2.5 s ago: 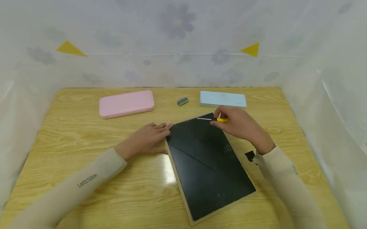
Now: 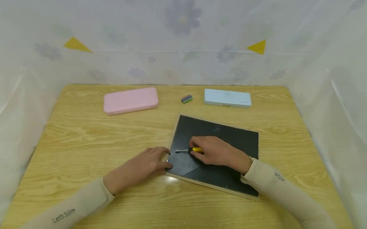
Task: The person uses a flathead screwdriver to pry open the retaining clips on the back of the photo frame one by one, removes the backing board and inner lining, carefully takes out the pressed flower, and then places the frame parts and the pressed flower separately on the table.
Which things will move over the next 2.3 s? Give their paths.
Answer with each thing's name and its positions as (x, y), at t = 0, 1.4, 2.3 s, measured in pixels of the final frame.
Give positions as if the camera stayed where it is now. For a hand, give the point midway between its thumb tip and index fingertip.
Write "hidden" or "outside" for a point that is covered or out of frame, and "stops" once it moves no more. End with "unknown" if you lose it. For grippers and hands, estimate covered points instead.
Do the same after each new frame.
yellow-handled flathead screwdriver: (193, 149) (186, 153) hidden
right hand: (193, 153) (184, 156) (179, 152)

